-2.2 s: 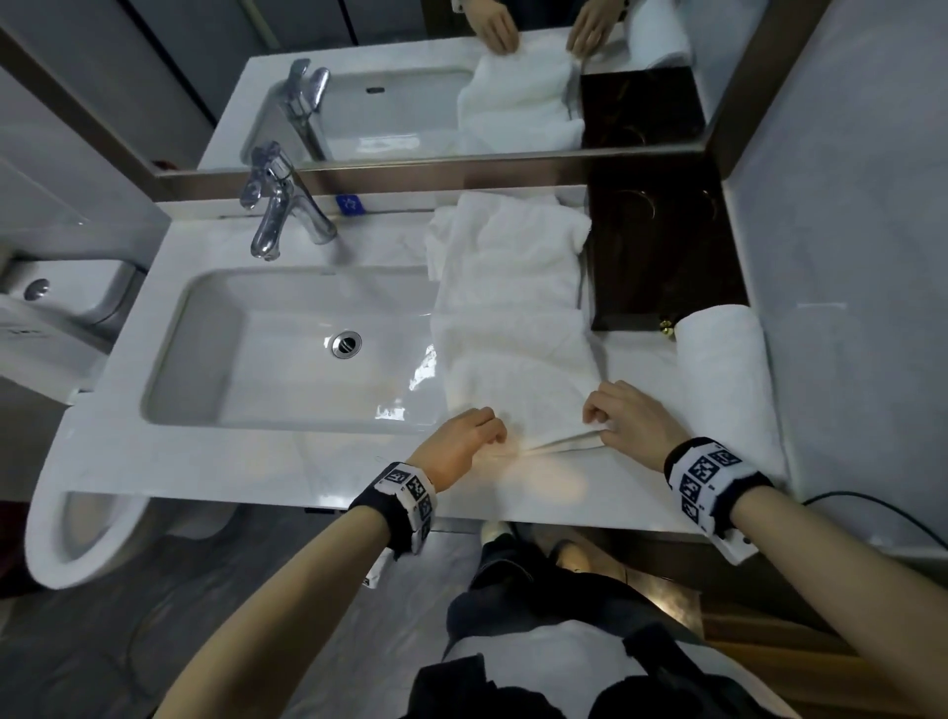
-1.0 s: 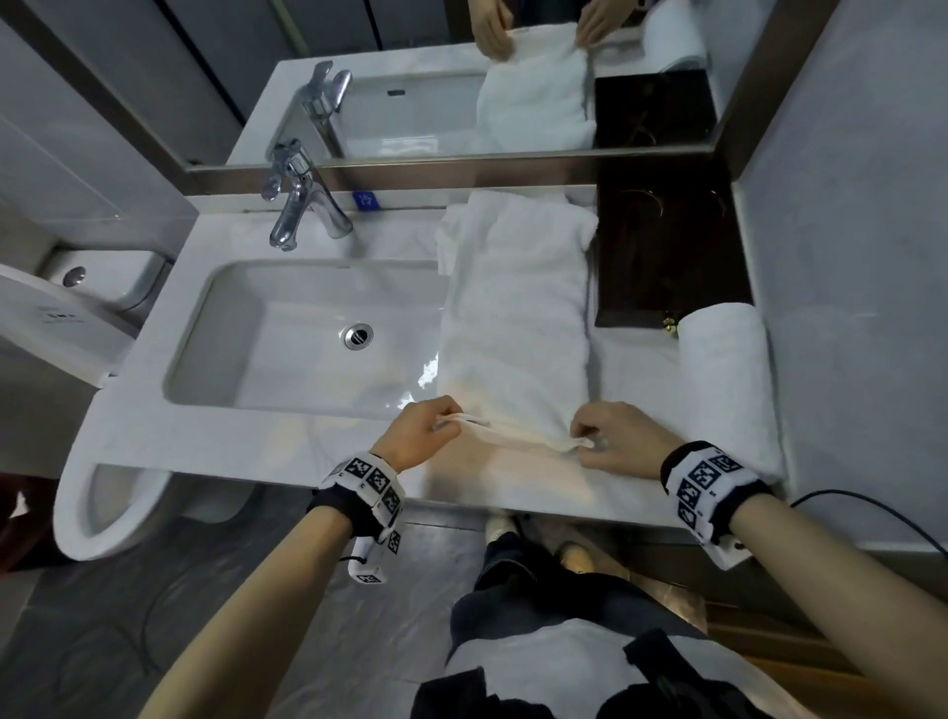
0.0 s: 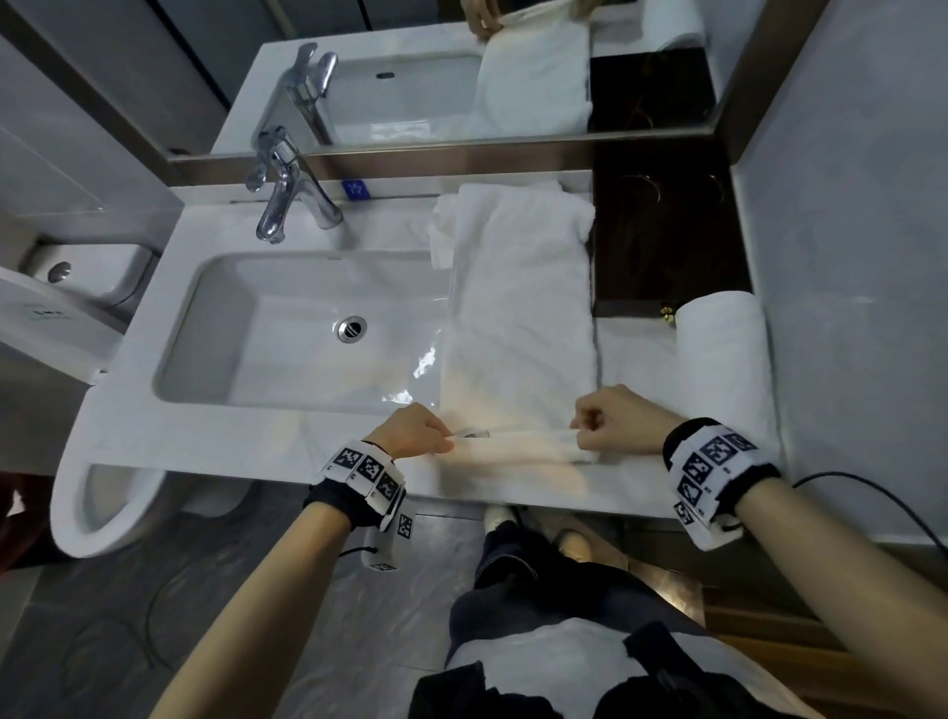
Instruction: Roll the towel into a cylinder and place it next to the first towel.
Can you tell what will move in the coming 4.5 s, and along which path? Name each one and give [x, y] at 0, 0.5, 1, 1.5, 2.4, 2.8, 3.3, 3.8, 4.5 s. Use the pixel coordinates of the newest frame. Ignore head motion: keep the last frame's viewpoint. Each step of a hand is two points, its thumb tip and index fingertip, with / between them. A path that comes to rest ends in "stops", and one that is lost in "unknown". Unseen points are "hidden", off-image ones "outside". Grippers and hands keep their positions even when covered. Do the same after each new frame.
white towel with printed characters: [520, 320] [521, 327] [521, 331] [522, 322] [520, 307] [519, 302] [518, 298] stops
left hand: [446, 445]/[450, 446] [455, 457]/[455, 437] [463, 473]/[469, 459] [465, 416]/[454, 411] [465, 398]/[459, 391] [471, 380]/[472, 377] [469, 382]/[467, 364] [470, 339]/[451, 357] [459, 343]/[443, 340]
right hand: [581, 441]/[593, 440] [594, 457]/[600, 453] [583, 481]/[576, 459] [585, 432]/[602, 422] [589, 402]/[593, 398] [586, 387]/[584, 384] [574, 387]/[581, 388] [573, 345]/[596, 352] [565, 369]/[578, 371]

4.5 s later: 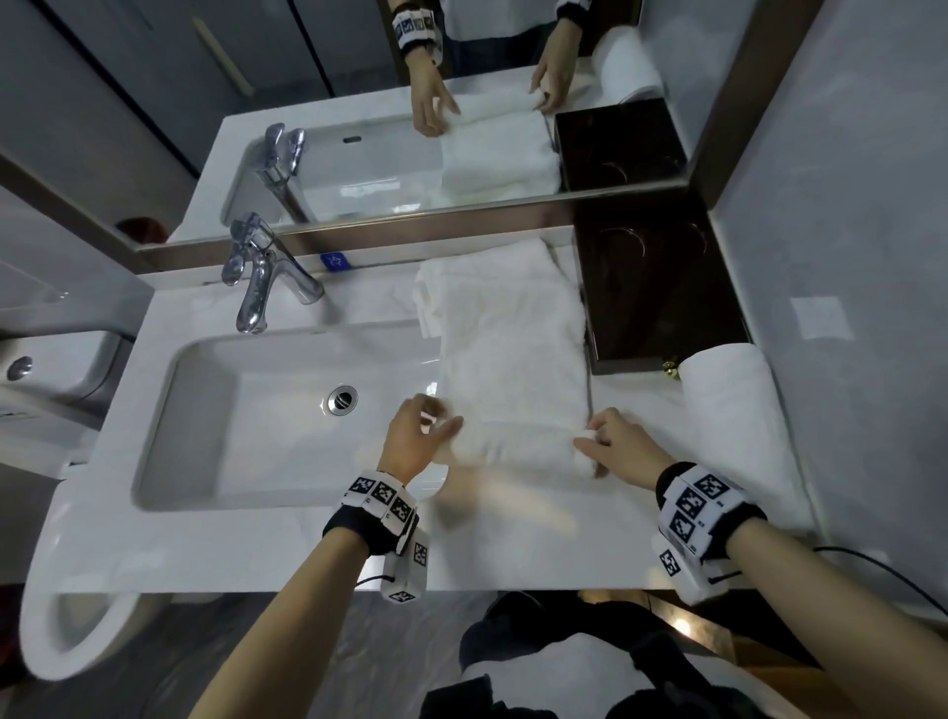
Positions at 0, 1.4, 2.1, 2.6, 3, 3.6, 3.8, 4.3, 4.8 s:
white towel with printed characters: [511, 363] [520, 382] [514, 384] [505, 375] [500, 373] [503, 379] [495, 380] [504, 385] [498, 378]
left hand: [461, 420]/[444, 417] [484, 458]/[472, 441] [481, 489]/[474, 457] [465, 432]/[447, 442] [475, 425]/[457, 412] [493, 444]/[465, 428] [493, 435]/[460, 441] [478, 462]/[477, 409] [486, 433]/[462, 415]
right hand: [575, 437]/[587, 435] [608, 453]/[614, 453] [582, 478]/[580, 455] [569, 419]/[587, 405] [549, 454]/[549, 424] [550, 427]/[565, 420] [535, 435]/[537, 400] [527, 430]/[546, 421] [547, 439]/[552, 376]

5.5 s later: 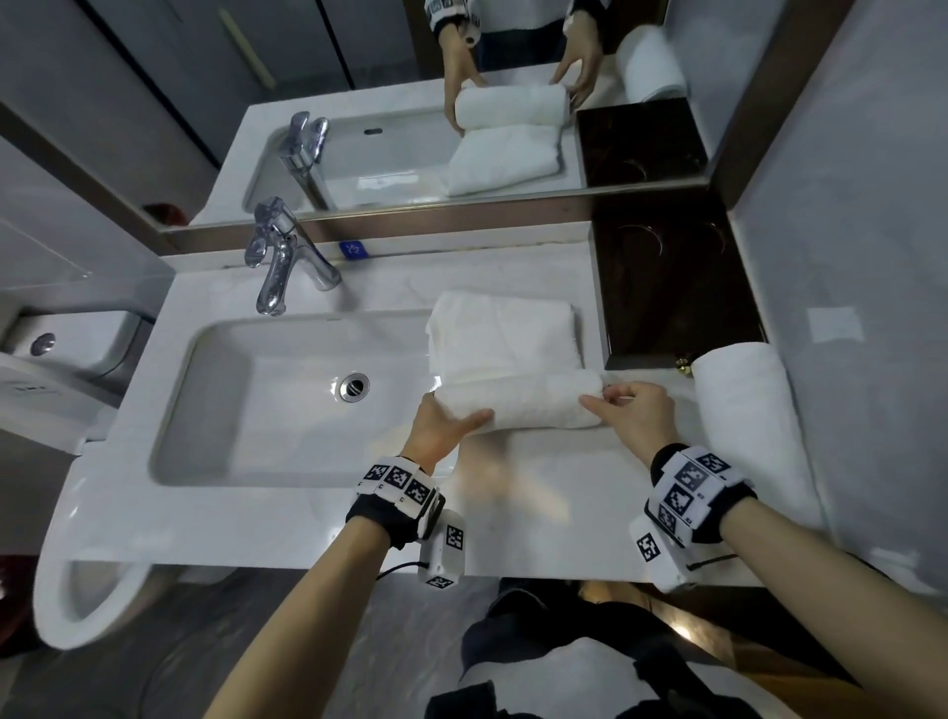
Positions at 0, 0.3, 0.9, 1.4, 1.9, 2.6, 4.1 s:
white towel with printed characters: [512, 371] [515, 371] [515, 383] [513, 389] [525, 354] [534, 376] [524, 404]
left hand: [489, 414]/[472, 398] [489, 415]/[471, 395] [485, 407]/[454, 397] [464, 328]/[447, 355] [480, 265]/[491, 272] [492, 369]/[477, 373] [528, 415]/[545, 376]
right hand: [581, 396]/[596, 396] [587, 400]/[603, 411] [568, 436]/[572, 382] [576, 446]/[559, 398] [589, 430]/[570, 384] [600, 457]/[584, 413] [594, 492]/[582, 447]

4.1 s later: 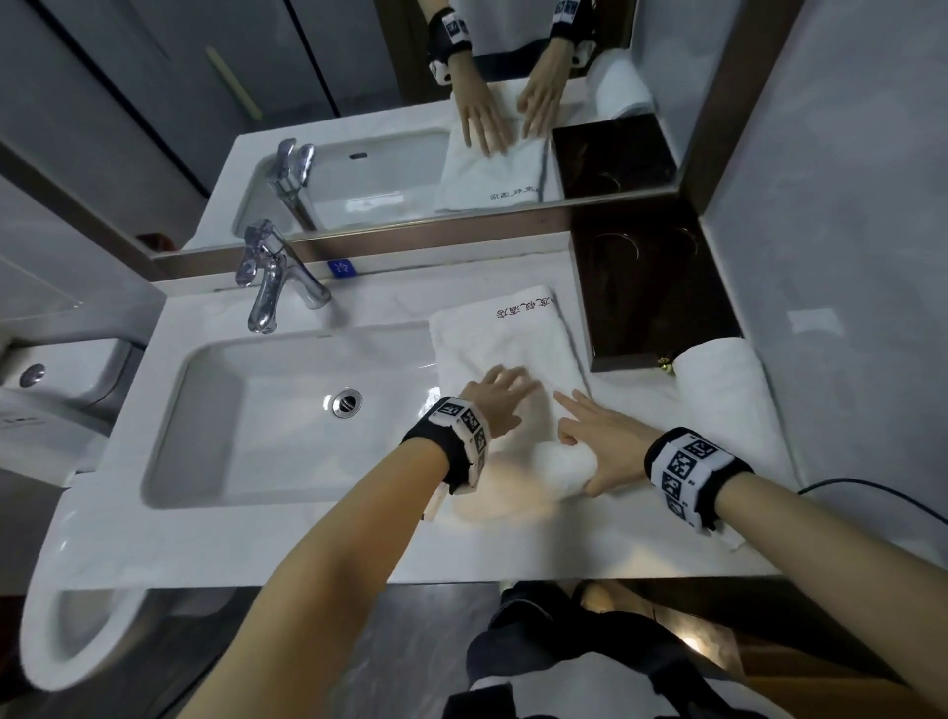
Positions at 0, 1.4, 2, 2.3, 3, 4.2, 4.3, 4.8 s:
white towel with printed characters: [512, 408] [521, 411] [506, 396] [506, 388] [501, 394] [519, 425] [521, 428] [531, 422]
left hand: [517, 419]/[532, 380] [490, 487]/[483, 450] [482, 425]/[451, 442] [495, 427]/[473, 406] [474, 454]/[469, 422] [482, 462]/[487, 399] [494, 459]/[489, 407] [505, 441]/[478, 396]
right hand: [584, 490]/[571, 446] [567, 471]/[571, 430] [551, 467]/[533, 400] [540, 436]/[534, 388] [546, 444]/[534, 392] [537, 457]/[531, 413] [540, 461]/[535, 418] [558, 453]/[575, 407]

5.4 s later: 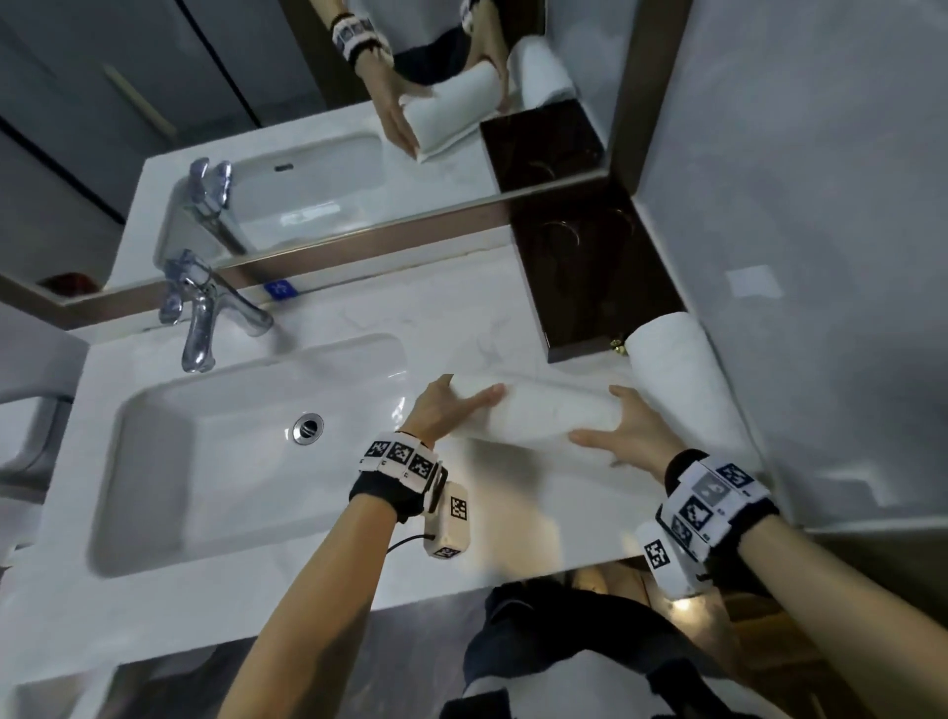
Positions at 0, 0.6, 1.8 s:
white towel with printed characters: [533, 411] [580, 418] [621, 426]
left hand: [506, 387]/[475, 386] [557, 370]/[525, 358] [640, 392]/[647, 349]
right hand: [572, 435]/[609, 386] [615, 450]/[658, 422] [688, 441]/[712, 416]

